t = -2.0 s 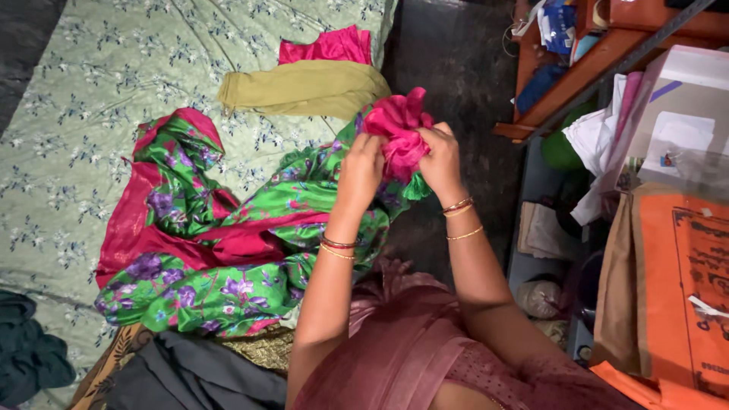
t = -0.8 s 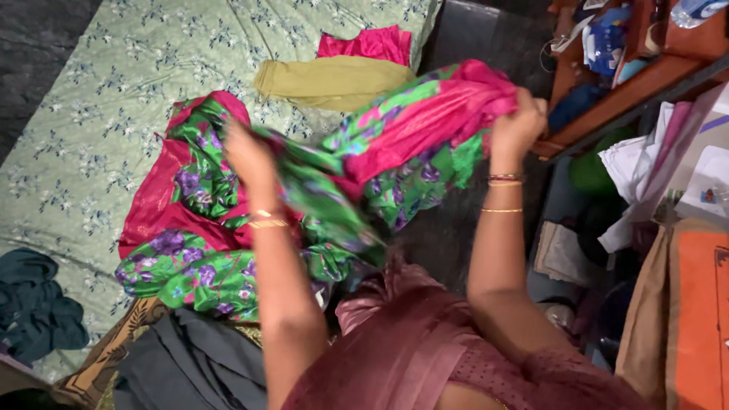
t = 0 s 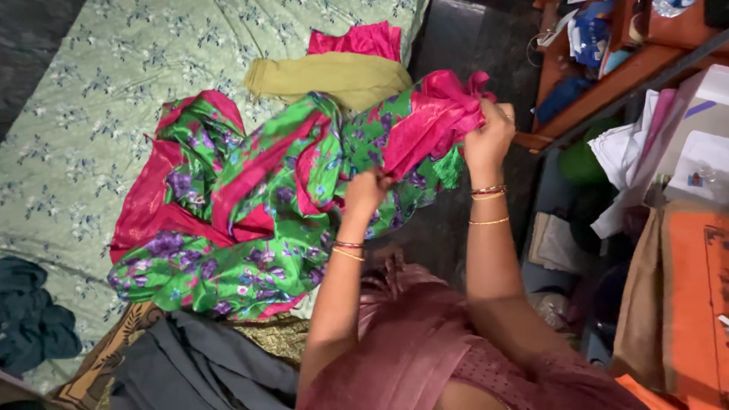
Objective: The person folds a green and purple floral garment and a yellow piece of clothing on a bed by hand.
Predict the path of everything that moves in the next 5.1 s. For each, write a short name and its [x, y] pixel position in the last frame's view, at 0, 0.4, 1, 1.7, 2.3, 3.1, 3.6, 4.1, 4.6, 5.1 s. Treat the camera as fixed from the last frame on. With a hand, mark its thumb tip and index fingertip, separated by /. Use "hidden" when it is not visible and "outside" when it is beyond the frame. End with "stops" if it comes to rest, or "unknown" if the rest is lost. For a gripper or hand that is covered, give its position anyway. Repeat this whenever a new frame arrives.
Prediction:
green floral saree with pink border: [290, 199] [291, 196] [274, 204] [250, 221] [256, 231] [284, 228] [271, 224] [260, 237] [288, 215] [280, 209]
left hand: [390, 180]/[382, 177] [383, 179]/[373, 173] [341, 190]/[334, 179] [352, 192]/[353, 181] [181, 218]/[173, 216] [276, 187]/[275, 180] [134, 216]/[139, 217] [371, 182]/[347, 159] [256, 165]/[251, 163] [229, 155]/[224, 165]
right hand: [470, 108]/[473, 101] [465, 111]/[470, 104] [426, 143]/[435, 107] [355, 202]/[347, 192] [381, 193]/[385, 186] [351, 177]/[378, 179] [446, 132]/[452, 130] [362, 166]/[359, 156] [369, 199]/[376, 186] [402, 151]/[398, 136]

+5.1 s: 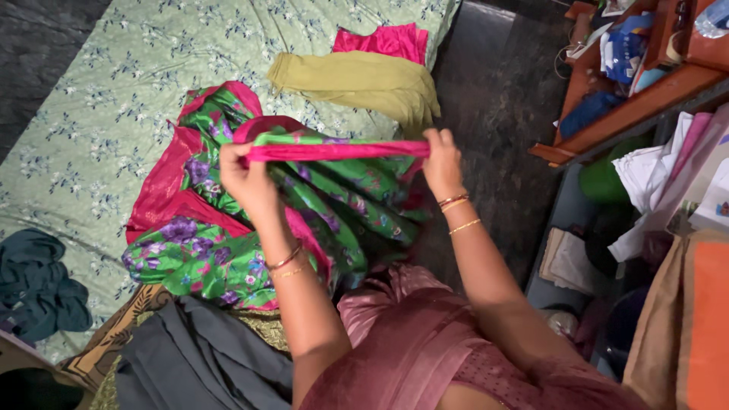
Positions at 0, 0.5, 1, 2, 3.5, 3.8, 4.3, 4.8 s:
green floral saree with pink border: [302, 199] [300, 198] [282, 225] [303, 205] [306, 205] [305, 206] [284, 223] [288, 227]
left hand: [260, 141]/[254, 150] [195, 158]/[190, 166] [379, 161]/[375, 141] [258, 151]/[255, 154] [269, 153]/[263, 158] [248, 159]/[245, 155] [345, 161]/[340, 156] [380, 177]/[388, 168]
right hand: [428, 154]/[425, 138] [478, 126]/[473, 115] [372, 158]/[390, 161] [461, 135]/[461, 134] [425, 180]/[425, 175] [443, 167]/[446, 166] [432, 140]/[428, 136] [397, 178]/[382, 137]

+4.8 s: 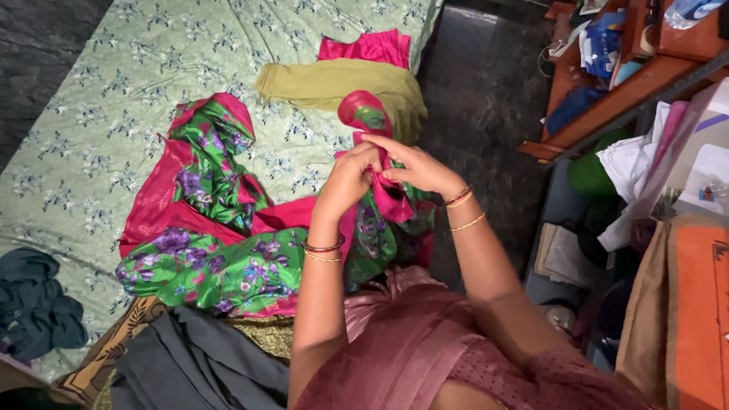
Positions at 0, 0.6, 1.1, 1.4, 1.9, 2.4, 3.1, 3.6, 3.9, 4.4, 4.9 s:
green floral saree with pink border: [279, 228] [284, 227] [309, 218] [311, 208] [258, 217] [292, 192] [269, 181] [208, 180] [209, 184] [248, 178] [265, 170]
left hand: [368, 174]/[375, 165] [352, 177]/[351, 143] [285, 206]/[266, 192] [287, 181]/[282, 178] [347, 144]/[348, 142] [270, 166]/[267, 149] [236, 141]/[239, 140] [281, 129]/[285, 125] [276, 148]/[275, 122] [213, 179]/[190, 163] [226, 144]/[225, 142]
right hand: [385, 174]/[368, 135] [387, 155]/[395, 147] [469, 110]/[477, 98] [483, 109]/[495, 101] [356, 159]/[353, 131] [374, 110]/[373, 101] [377, 112]/[375, 97] [296, 145]/[282, 133] [294, 140]/[285, 132] [337, 113]/[328, 98] [401, 96]/[396, 81]

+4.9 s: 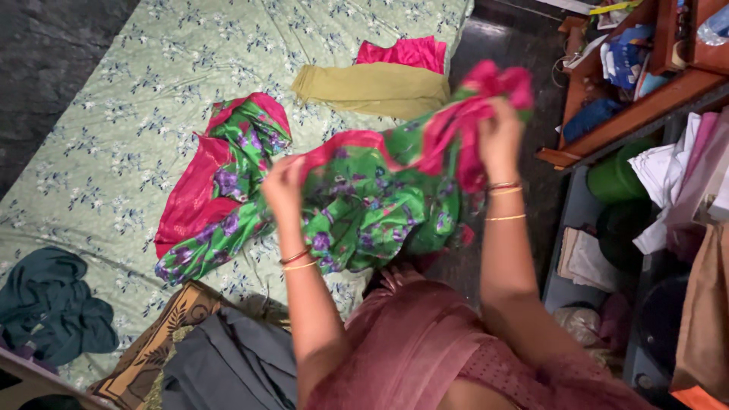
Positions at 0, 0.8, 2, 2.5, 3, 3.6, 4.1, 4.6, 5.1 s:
green floral saree with pink border: [342, 188] [340, 197] [310, 208] [306, 207] [316, 203] [365, 199] [360, 194] [323, 199] [360, 198]
left hand: [300, 161]/[298, 158] [310, 177]/[308, 163] [376, 151]/[383, 139] [358, 175]/[352, 168] [396, 188]/[381, 185] [312, 191]/[292, 194] [347, 148]/[345, 148] [391, 140]/[388, 136] [384, 168]/[371, 156]
right hand: [486, 117]/[485, 102] [412, 138]/[404, 126] [389, 160]/[379, 140] [399, 136]/[395, 128] [427, 119]/[424, 112] [547, 109]/[550, 102] [483, 123]/[483, 107] [399, 156]/[390, 132] [461, 131]/[460, 111]

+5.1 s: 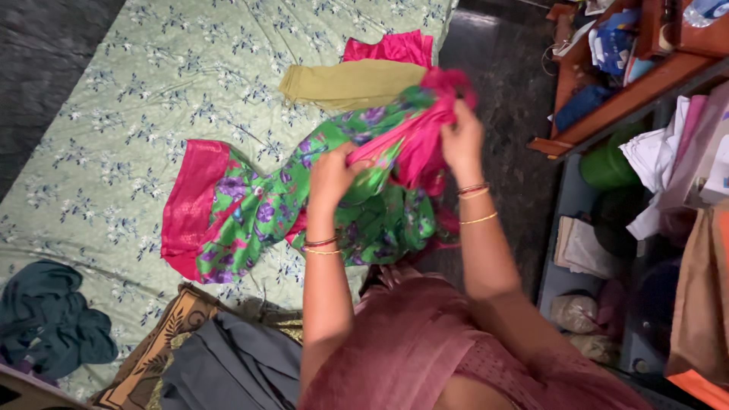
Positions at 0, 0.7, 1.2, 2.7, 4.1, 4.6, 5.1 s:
green floral saree with pink border: [347, 194] [356, 189] [367, 177] [447, 195] [424, 210] [428, 208] [433, 194]
left hand: [370, 163]/[356, 151] [309, 148]/[305, 144] [413, 177]/[417, 150] [446, 112]/[450, 106] [441, 164]/[448, 160] [432, 180]/[423, 175] [413, 186]/[406, 179]
right hand: [445, 122]/[443, 103] [529, 112]/[543, 97] [514, 126]/[518, 110] [422, 218]/[406, 209] [453, 160]/[460, 153] [462, 129]/[471, 125] [478, 98]/[490, 94]

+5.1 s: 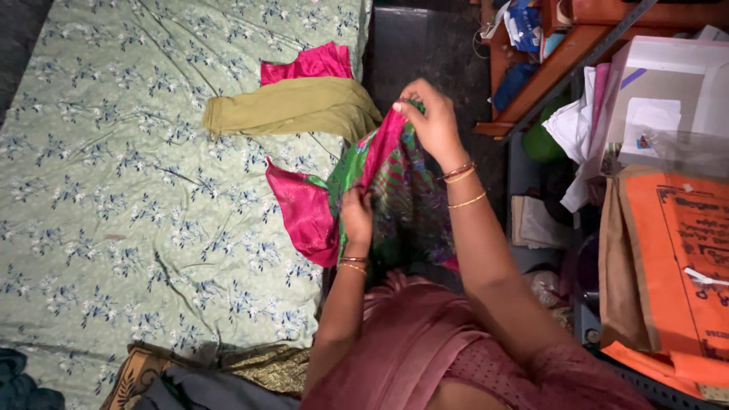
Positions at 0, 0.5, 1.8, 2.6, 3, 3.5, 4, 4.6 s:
green floral saree with pink border: [382, 199] [391, 191] [386, 183] [375, 193] [372, 206] stops
left hand: [368, 194]/[360, 188] [352, 204]/[348, 200] [304, 160]/[300, 155] [299, 147]/[296, 144] [324, 144]/[322, 144] [363, 143]/[362, 141] [376, 146]/[368, 132] [357, 192]/[350, 179]
right hand: [396, 103]/[407, 97] [442, 75]/[454, 70] [492, 75]/[494, 75] [434, 107]/[420, 115] [369, 159]/[373, 137] [367, 133]/[373, 132] [381, 132]/[382, 117] [382, 158]/[379, 137]

